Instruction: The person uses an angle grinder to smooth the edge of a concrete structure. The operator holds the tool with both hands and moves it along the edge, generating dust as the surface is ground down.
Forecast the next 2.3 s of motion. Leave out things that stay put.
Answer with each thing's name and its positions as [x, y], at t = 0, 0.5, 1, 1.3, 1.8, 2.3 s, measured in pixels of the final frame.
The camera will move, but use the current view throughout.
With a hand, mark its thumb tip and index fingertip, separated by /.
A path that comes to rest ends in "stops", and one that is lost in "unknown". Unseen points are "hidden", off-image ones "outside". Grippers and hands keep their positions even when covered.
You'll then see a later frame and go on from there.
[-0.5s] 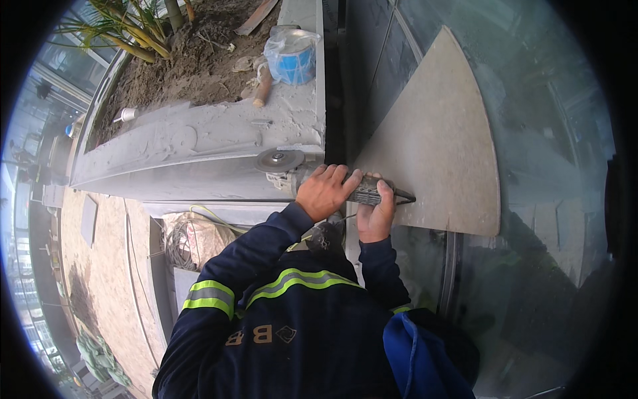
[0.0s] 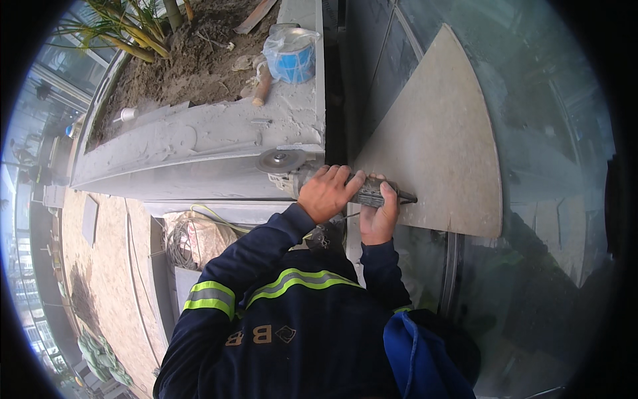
grey corded angle grinder: [328, 183] [328, 181] [329, 181] [328, 180] [326, 179] [257, 181]
left hand: [347, 190]/[360, 172] [344, 189]/[358, 171] [348, 190]/[361, 173] [344, 187]/[358, 170] [343, 186]/[354, 167] [270, 186]/[285, 169]
right hand: [384, 186]/[383, 180] [381, 183]/[378, 175] [384, 185]/[382, 179] [381, 183]/[378, 175] [378, 180]/[375, 172] [310, 187]/[297, 184]

